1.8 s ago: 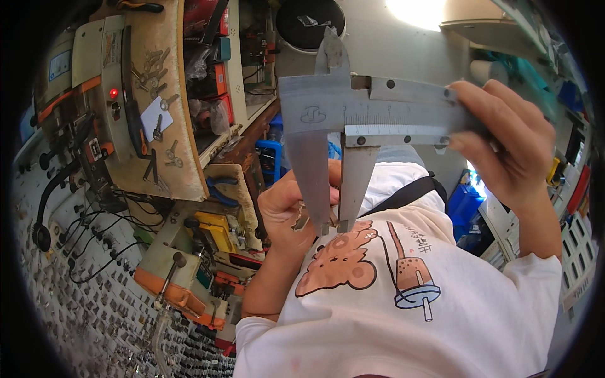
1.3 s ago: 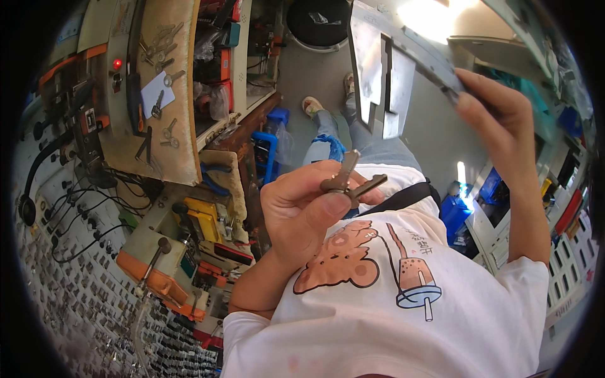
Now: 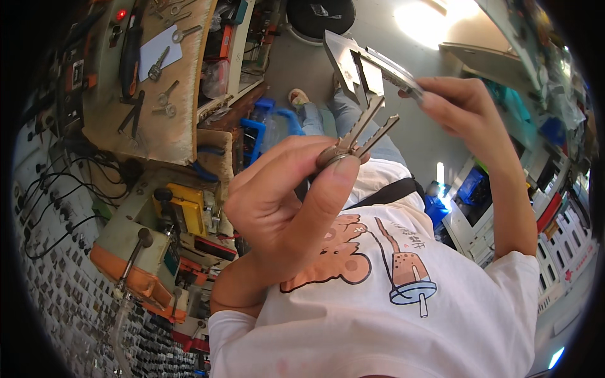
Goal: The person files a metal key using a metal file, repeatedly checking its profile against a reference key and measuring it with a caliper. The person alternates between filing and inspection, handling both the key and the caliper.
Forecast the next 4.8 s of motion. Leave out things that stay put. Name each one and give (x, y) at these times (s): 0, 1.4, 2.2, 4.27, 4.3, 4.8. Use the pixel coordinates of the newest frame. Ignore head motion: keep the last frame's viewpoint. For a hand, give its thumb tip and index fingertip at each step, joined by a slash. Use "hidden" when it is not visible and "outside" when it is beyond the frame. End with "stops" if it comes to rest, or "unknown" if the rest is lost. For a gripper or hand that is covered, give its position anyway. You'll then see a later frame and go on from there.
key bunch with blue lanyard: (338, 151) (287, 93) (272, 110) (222, 181) (221, 181) (150, 162)
round-headed silver key: (372, 139) hidden (158, 128) (161, 182) (161, 182) (186, 152)
left hand: (342, 165)/(345, 149) (172, 31)/(205, 18) (159, 151)/(171, 130) (164, 200)/(147, 193) (165, 201)/(147, 194) (89, 186)/(86, 179)

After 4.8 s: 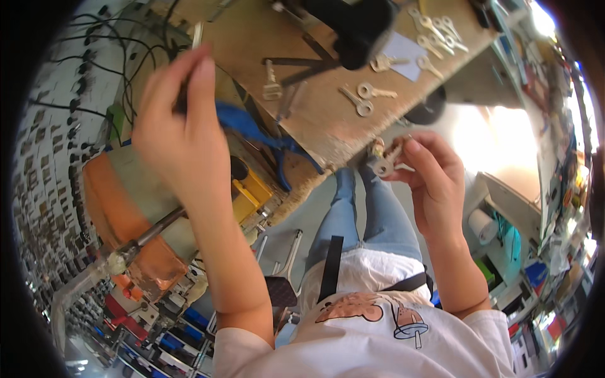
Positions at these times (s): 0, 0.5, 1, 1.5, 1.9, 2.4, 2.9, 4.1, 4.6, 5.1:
key bunch with blue lanyard: (227, 113) (240, 40) (239, 67) stops
round-headed silver key: (388, 161) (395, 158) (310, 139) (332, 161) (327, 155) (333, 157) (335, 155) (337, 157) (338, 143) (334, 155)
flat metal file with black handle: hidden hidden hidden (426, 51) (466, 147) (355, 146) (360, 143) (353, 141) (330, 130) (351, 141)
left hand: (203, 61)/(202, 50) (242, 31)/(227, 21) (309, 155)/(304, 143) (327, 165)/(323, 163) (323, 163)/(317, 165) (326, 161)/(320, 163) (328, 159)/(322, 164) (324, 164)/(318, 171) (327, 164)/(318, 171) (324, 169)/(317, 175)
right hand: (410, 140)/(397, 140) (414, 141)/(402, 139) (388, 48)/(391, 37) (422, 39)/(411, 31) (425, 217)/(453, 171) (390, 197)/(371, 177) (384, 193)/(371, 175) (385, 191)/(364, 167) (372, 175)/(343, 149) (379, 196)/(361, 172)

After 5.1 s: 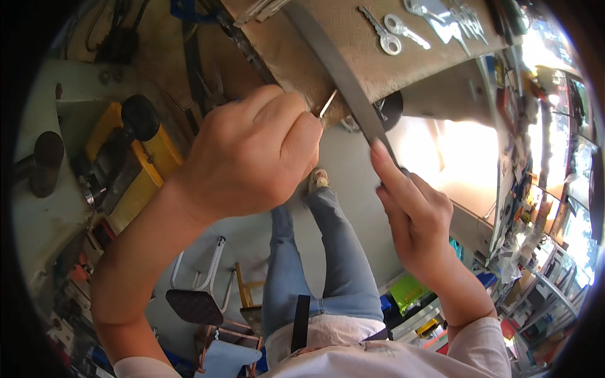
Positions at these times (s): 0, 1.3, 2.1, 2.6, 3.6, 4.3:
round-headed silver key: (327, 105) (325, 108) (343, 86) (329, 112) (327, 91) (463, 202)
flat metal file with black handle: (354, 94) (330, 66) (321, 79) (354, 104) (301, 85) (456, 239)
left hand: (299, 132)/(289, 137) (301, 125)/(287, 137) (303, 122)/(290, 132) (301, 126)/(288, 136) (288, 132)/(275, 138) (464, 205)/(454, 213)
right hand: (377, 194)/(370, 145) (381, 166)/(358, 115) (366, 165)/(339, 114) (391, 188)/(372, 142) (360, 175)/(334, 121) (438, 268)/(437, 258)

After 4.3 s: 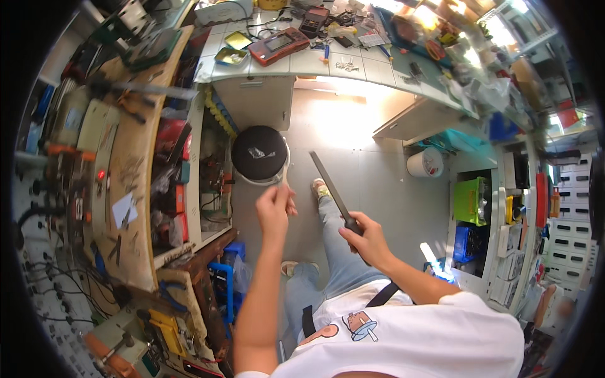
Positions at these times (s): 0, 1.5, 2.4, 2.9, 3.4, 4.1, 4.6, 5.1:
round-headed silver key: (132, 253) (132, 253) (224, 296) (220, 288) (201, 270) (205, 269) (200, 264) (195, 258)
flat metal file with black handle: (334, 192) (271, 212) (153, 290) (149, 288) (178, 286) (174, 294) (162, 290) (170, 292)
left hand: (284, 183)/(293, 192) (170, 278)/(151, 275) (199, 340)/(192, 339) (192, 327)/(177, 329) (180, 312)/(177, 317) stops
right hand: (340, 231)/(343, 219) (321, 253)/(307, 234) (171, 317)/(160, 295) (175, 320)/(167, 298) (204, 312)/(189, 284) (220, 312)/(187, 310) (213, 301)/(180, 297) (214, 301)/(180, 300)

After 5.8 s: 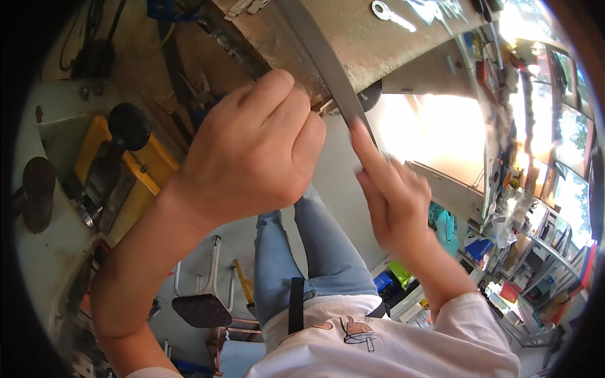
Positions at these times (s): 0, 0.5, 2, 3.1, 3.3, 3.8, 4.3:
round-headed silver key: (326, 107) hidden hidden (284, 107) (301, 108) (292, 103) (305, 103)
flat metal file with black handle: (340, 87) (299, 52) (302, 70) (315, 78) (325, 82) (305, 88) (308, 84)
left hand: (294, 134)/(285, 140) (284, 134)/(279, 136) (297, 124)/(288, 135) (286, 119)/(275, 131) (292, 113)/(280, 127) (281, 117)/(267, 126) (284, 121)/(276, 130)
right hand: (357, 172)/(349, 125) (332, 142)/(315, 83) (350, 168)/(331, 113) (341, 172)/(334, 122) (357, 172)/(346, 120) (349, 167)/(332, 127) (345, 168)/(333, 118)

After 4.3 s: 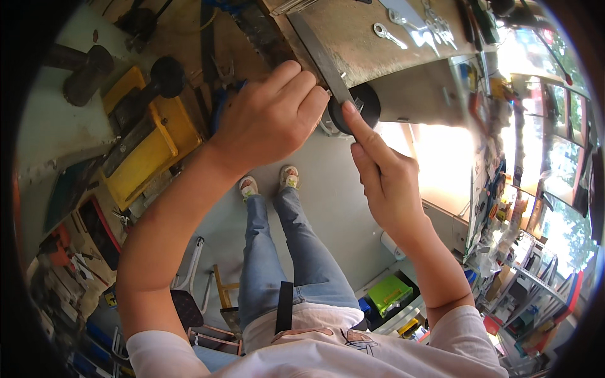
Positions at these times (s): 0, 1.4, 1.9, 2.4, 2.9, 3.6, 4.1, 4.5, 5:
round-headed silver key: (329, 91) (337, 92) (341, 87) (336, 90) (336, 93) (333, 91) (339, 89) (335, 92) (333, 91)
flat metal file with black handle: (333, 77) (335, 69) (339, 44) (347, 83) (349, 100) (345, 87) (364, 110) (332, 65) (353, 98)
right hand: (351, 152)/(349, 106) (368, 141)/(354, 105) (363, 127)/(359, 80) (365, 148)/(359, 103) (364, 162)/(359, 117) (369, 150)/(360, 106) (369, 165)/(363, 125) (360, 149)/(354, 103) (365, 156)/(357, 112)

